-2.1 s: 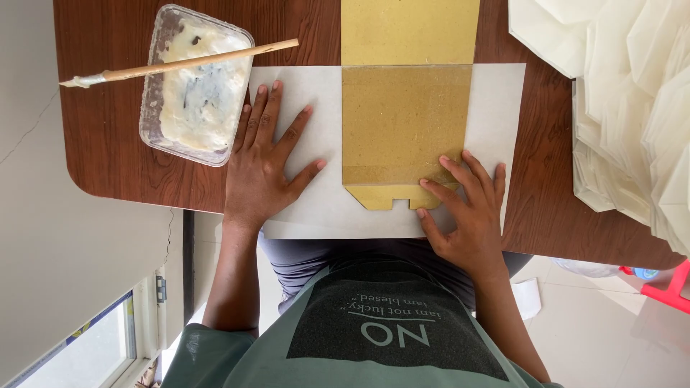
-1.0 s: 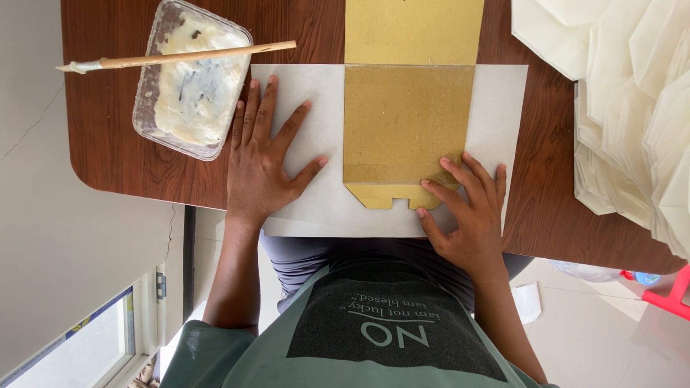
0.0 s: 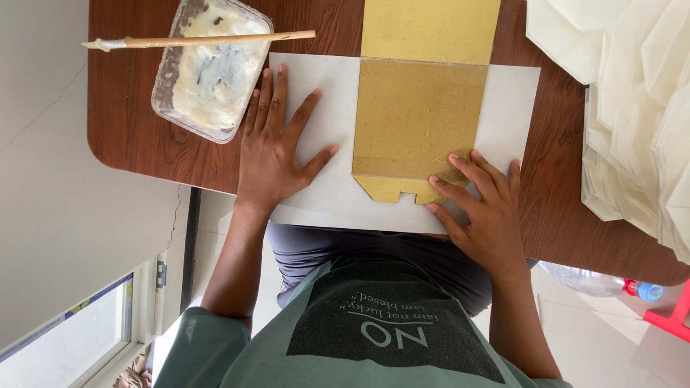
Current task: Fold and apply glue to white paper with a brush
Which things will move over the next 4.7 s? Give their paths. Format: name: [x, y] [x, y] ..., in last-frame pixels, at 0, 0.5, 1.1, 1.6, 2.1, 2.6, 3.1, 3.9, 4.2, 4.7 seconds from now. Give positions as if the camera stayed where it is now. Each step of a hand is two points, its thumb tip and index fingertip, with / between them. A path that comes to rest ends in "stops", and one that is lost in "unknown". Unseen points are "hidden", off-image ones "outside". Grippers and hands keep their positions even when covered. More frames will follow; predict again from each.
white paper sheet: [395, 145] [397, 142] [421, 140] [428, 142] [429, 143] [430, 146] [429, 146] [423, 141] [426, 138] [423, 148]
left hand: [337, 142]/[317, 91] [283, 216]/[287, 217] [386, 220]/[377, 221] [410, 226]/[400, 210] [400, 183]/[423, 111] [401, 184]/[425, 113] [402, 182]/[423, 109] [385, 119]/[411, 95] [399, 161]/[413, 95] [413, 171]/[430, 89]
right hand: [432, 203]/[435, 183] [426, 205]/[431, 181] [427, 202]/[427, 178] [427, 199]/[419, 173] [431, 200]/[426, 173] [431, 197]/[441, 162] [430, 202]/[440, 164] [345, 224]/[339, 177] [351, 258]/[333, 223] [442, 132]/[453, 96]

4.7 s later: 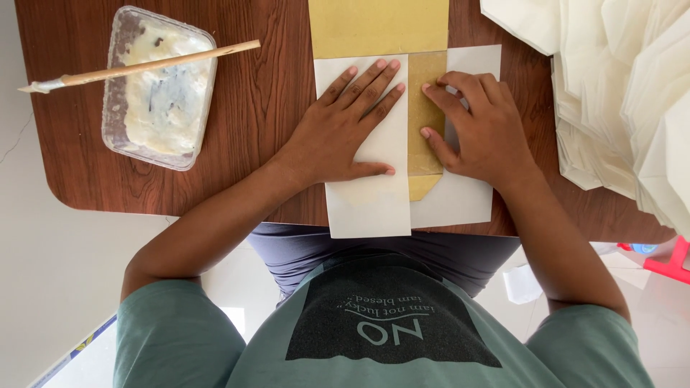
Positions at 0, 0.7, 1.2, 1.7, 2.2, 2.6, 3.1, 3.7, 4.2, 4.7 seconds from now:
white paper sheet: [406, 142] [406, 141] [409, 143] [412, 146] [395, 148] [388, 154] [410, 154] stops
left hand: [398, 170]/[404, 84] [397, 169]/[401, 83] [398, 141]/[400, 73] [404, 141]/[400, 71] [391, 115]/[393, 68] [403, 108]/[396, 68] [424, 160]/[448, 117] [422, 161]/[446, 118] [427, 190]/[452, 161] [447, 197]/[455, 159]
right hand: [422, 126]/[429, 89] [422, 127]/[429, 92] [490, 84]/[506, 56] [479, 90]/[509, 56] [444, 92]/[449, 48] [429, 94]/[435, 74] [507, 104]/[497, 99] [510, 106]/[503, 108] [511, 98]/[505, 98] [508, 101]/[507, 98]

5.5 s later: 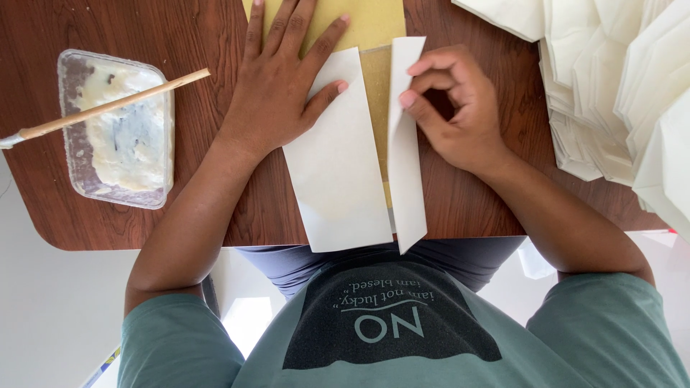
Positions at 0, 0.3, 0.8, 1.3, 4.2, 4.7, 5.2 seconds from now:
white paper sheet: [354, 149] [353, 147] [350, 148] [350, 144] [346, 134] [343, 134] [363, 140]
left hand: [350, 78]/[344, 16] [350, 72]/[321, 35] [336, 142]/[329, 68] [336, 150]/[336, 63] unknown
right hand: [402, 92]/[415, 72] [408, 85]/[408, 45] [382, 122]/[388, 40] [378, 133]/[379, 45] [362, 299]/[338, 218] [286, 283]/[265, 198] [435, 125]/[413, 101]

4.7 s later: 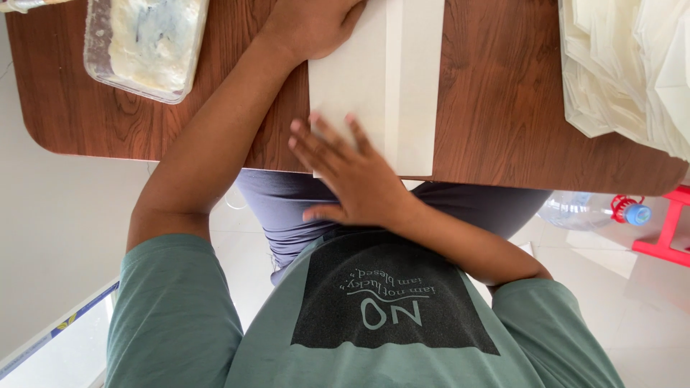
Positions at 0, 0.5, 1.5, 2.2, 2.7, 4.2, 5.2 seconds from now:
white paper sheet: [375, 82] [391, 92] [384, 107] [393, 110] [393, 104] [413, 111] [411, 107]
wooden glue brush: [22, 4] [22, 4] [22, 4] [22, 4] [22, 4] [22, 4] [166, 53]
clear plastic glue tub: [146, 43] [146, 43] [146, 43] [146, 43] [146, 43] [146, 43] [215, 85]
right hand: [302, 223]/[290, 139] [460, 82]/[445, 54] [423, 133]/[426, 72] [413, 104]/[418, 54] [399, 108]/[408, 37] [470, 142]/[481, 133] [219, 60]/[191, 29]

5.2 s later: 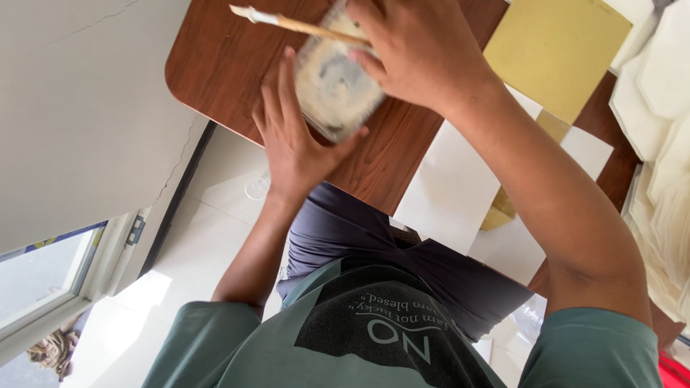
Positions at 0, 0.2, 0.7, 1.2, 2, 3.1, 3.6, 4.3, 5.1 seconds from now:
white paper sheet: [491, 194] [491, 194] [491, 194] [491, 194] [491, 194] [491, 194] [491, 194] [494, 182] [478, 183]
wooden glue brush: [334, 34] [360, 67] [533, 68] [508, 162] [507, 143] [524, 145] [515, 122] outside [594, 295]
clear plastic glue tub: [339, 78] [343, 81] [384, 84] [386, 91] [381, 92] [384, 84] [369, 94] [380, 48] [380, 48]
left hand: [369, 127]/[285, 57] [370, 141]/[291, 77] [376, 159]/[327, 94] [378, 164]/[334, 100] [374, 165]/[331, 104] [378, 159]/[331, 101] [365, 168]/[317, 111] [462, 198]/[508, 132] [442, 220]/[514, 117]
right hand: [354, 59]/[353, 23] [361, 56]/[349, 55] [527, 58]/[506, 59] [435, 125]/[426, 124] [445, 102]/[433, 97] [447, 109]/[436, 104] [447, 81]/[440, 73] outside [572, 231]/[556, 214]

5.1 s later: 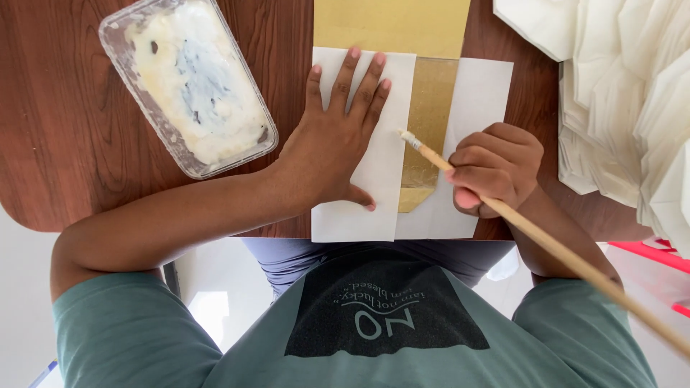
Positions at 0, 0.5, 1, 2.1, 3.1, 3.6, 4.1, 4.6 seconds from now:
wooden glue brush: [534, 232] [544, 119] [506, 238] [514, 205] [513, 173] [532, 161] [537, 171] [497, 194]
right hand: [466, 200]/[458, 175] [483, 121]/[465, 120] [440, 200]/[437, 173] [462, 159]/[454, 143] [466, 126]/[461, 114] [488, 160]/[468, 157] [469, 127]/[463, 117] [453, 154]/[452, 129]

